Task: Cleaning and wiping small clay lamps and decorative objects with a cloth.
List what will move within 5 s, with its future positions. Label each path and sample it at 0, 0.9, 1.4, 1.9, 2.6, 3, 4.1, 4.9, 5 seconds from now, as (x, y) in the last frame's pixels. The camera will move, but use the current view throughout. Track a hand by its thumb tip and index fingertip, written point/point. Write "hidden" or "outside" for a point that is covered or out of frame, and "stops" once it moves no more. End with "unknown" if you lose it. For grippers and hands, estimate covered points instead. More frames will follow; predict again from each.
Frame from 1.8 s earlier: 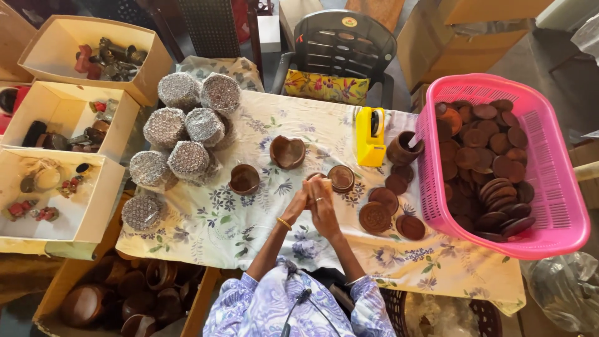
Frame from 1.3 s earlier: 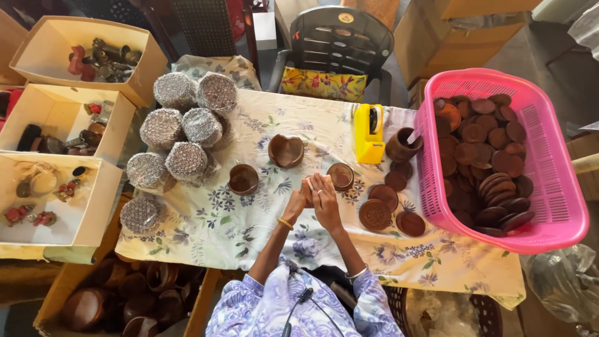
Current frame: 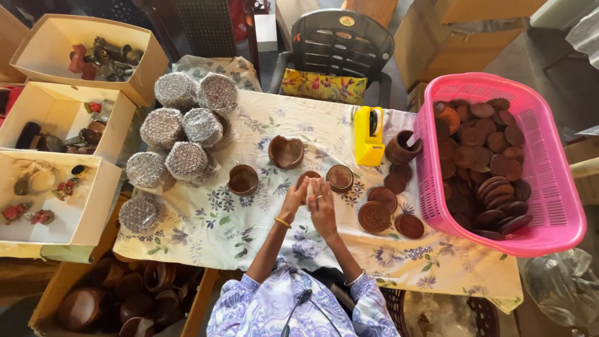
round brown disc: (310, 185) (310, 196) (316, 186) (301, 179) (312, 195) (310, 204) (318, 188) (313, 199) (314, 196)
small beige cloth: (312, 186) hidden hidden (313, 192) (322, 194) (318, 195) (329, 196) (317, 185) (324, 195)
left hand: (306, 179)/(312, 188) (313, 188)/(315, 185) (306, 180)/(315, 179) (284, 173)/(295, 175) (306, 181)/(308, 185) (312, 185)/(316, 189) (315, 191)/(319, 178) (311, 204)/(309, 203) (308, 203)/(311, 201)
right hand: (309, 196)/(313, 179) (312, 194)/(315, 179) (307, 196)/(312, 179) (316, 201)/(312, 189) (325, 188)/(325, 181) (321, 188)/(319, 181) (330, 196)/(327, 195) (319, 193)/(316, 182) (324, 192)/(323, 181)

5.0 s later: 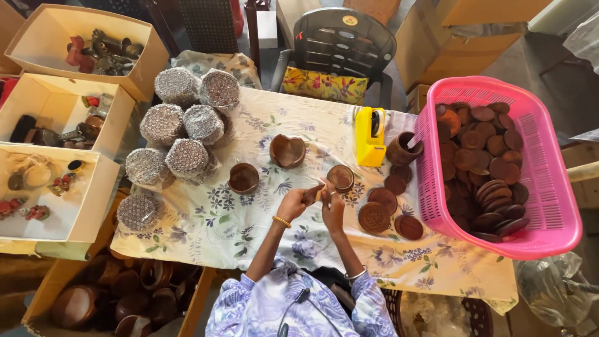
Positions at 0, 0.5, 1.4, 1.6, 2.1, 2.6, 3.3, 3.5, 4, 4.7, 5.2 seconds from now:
small beige cloth: (324, 194) (325, 196) (326, 197) (308, 192) (327, 197) (325, 194) (307, 188) (324, 195) (306, 191) (317, 191) (322, 195)
left hand: (307, 202)/(310, 200) (312, 198)/(315, 192) (313, 202)/(314, 201) (310, 200)/(306, 201) (308, 198)/(313, 189) (317, 210)/(313, 202) (309, 211)/(308, 207) (315, 215)/(315, 201) (309, 205)/(304, 203) (307, 201)/(311, 196) (309, 195)/(312, 187)
right hand: (323, 191)/(323, 180) (324, 191)/(328, 180) (327, 191)/(328, 183) (312, 195)/(311, 184) (328, 193)/(324, 190) (324, 191)/(328, 178) (310, 197)/(307, 183) (323, 189)/(323, 177) (310, 196)/(309, 188) (320, 194)/(320, 183) (322, 193)/(324, 184)

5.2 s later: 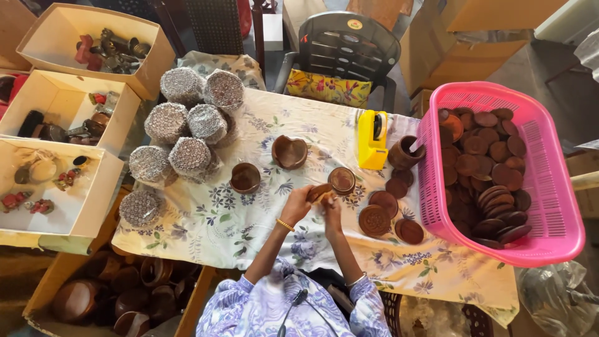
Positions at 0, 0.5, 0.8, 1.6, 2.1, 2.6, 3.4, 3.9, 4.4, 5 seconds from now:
small beige cloth: (326, 198) (325, 196) (314, 190) (319, 188) (329, 195) (317, 189) (327, 190) (319, 185) (307, 190) (323, 183)
left hand: (313, 196)/(317, 189) (308, 202)/(314, 195) (314, 203)/(313, 204) (313, 204)/(312, 201) (320, 200)/(321, 186) (316, 205)/(312, 201) (314, 183)/(321, 184) (308, 179)/(318, 183) (303, 177)/(317, 178) (299, 175)/(318, 183)
right hand: (326, 195)/(328, 187) (326, 195)/(327, 187) (320, 199)/(315, 184) (321, 197)/(320, 182) (329, 194)/(331, 184) (318, 197)/(317, 184) (326, 193)/(329, 184) (319, 192)/(323, 174) (301, 208)/(312, 179) (309, 200)/(325, 177)

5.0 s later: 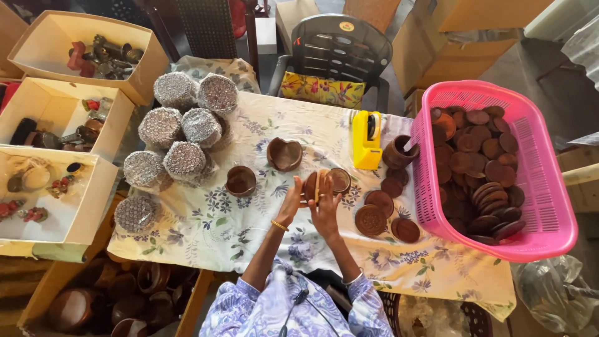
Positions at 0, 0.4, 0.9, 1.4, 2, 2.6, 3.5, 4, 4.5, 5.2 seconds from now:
round brown disc: (314, 187) (311, 192) (313, 185) (314, 202) (310, 217) (308, 216) (313, 208) (318, 214) (318, 196) (321, 210)
small beige cloth: (319, 184) (317, 186) (324, 199) (328, 198) (313, 198) (310, 200) (318, 194) (325, 192) (332, 190) (331, 194)
left hand: (295, 178)/(314, 185) (301, 180)/(312, 184) (311, 183)/(311, 177) (308, 186)/(308, 196) (312, 199)/(315, 203) (306, 202)/(310, 205) (307, 191)/(312, 200) (311, 196)/(318, 210) (315, 193)/(318, 202) (313, 195)/(317, 202)
right hand: (306, 202)/(321, 179) (317, 196)/(316, 177) (323, 194)/(321, 188) (330, 193)/(326, 185) (320, 205)/(309, 193) (319, 205)/(305, 197) (322, 195)/(312, 189) (326, 204)/(315, 197) (330, 200)/(329, 185) (346, 191)/(325, 193)

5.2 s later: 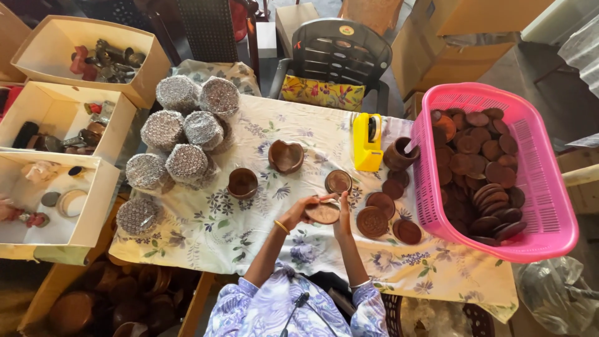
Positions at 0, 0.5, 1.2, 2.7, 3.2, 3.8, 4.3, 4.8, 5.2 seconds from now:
round brown disc: (323, 213) (322, 206) (310, 197) (306, 201) (309, 204) (312, 216) (313, 200) (315, 212) (309, 197)
small beige cloth: (333, 196) (332, 199) hidden hidden hidden (317, 202) (328, 195) (321, 201) (326, 192)
left hand: (315, 198)/(319, 205) (314, 197)/(316, 206) (317, 198)/(317, 185) (301, 189)/(318, 184) (295, 185)/(312, 192) (308, 202)/(309, 217) (308, 193)/(316, 204) (305, 198)/(311, 206) (312, 199)/(314, 204)
right hand: (348, 193)/(327, 196) (341, 194)/(329, 196) (306, 210)/(310, 189) (308, 202)/(308, 183) (320, 193)/(318, 182) (324, 198)/(313, 193) (326, 197)/(322, 186) (326, 202)/(313, 192) (325, 195)/(325, 181)

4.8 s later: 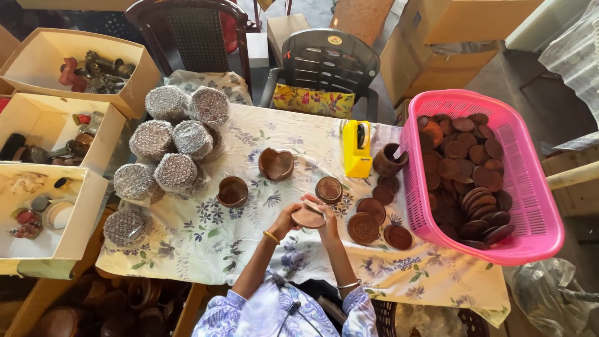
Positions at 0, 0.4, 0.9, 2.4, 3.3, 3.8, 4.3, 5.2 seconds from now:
round brown disc: (308, 216) (302, 202) (302, 205) (303, 215) (301, 207) (298, 192) (299, 208) (297, 205)
small beige cloth: (314, 205) (319, 196) (315, 196) (313, 203) (309, 199) (291, 198) hidden hidden
left hand: (298, 203)/(304, 211) (305, 204)/(308, 209) (295, 194)/(303, 203) (298, 201)/(304, 208) (296, 196)/(302, 197) (276, 188)/(297, 184) (295, 193)/(302, 205) (299, 198)/(302, 203)
right hand: (318, 206)/(306, 196) (317, 199)/(318, 186) (318, 200)/(314, 188) (325, 198)/(307, 195) (315, 198)/(308, 194) (290, 208)/(288, 190) (295, 209)/(298, 191) (301, 209)/(303, 192)

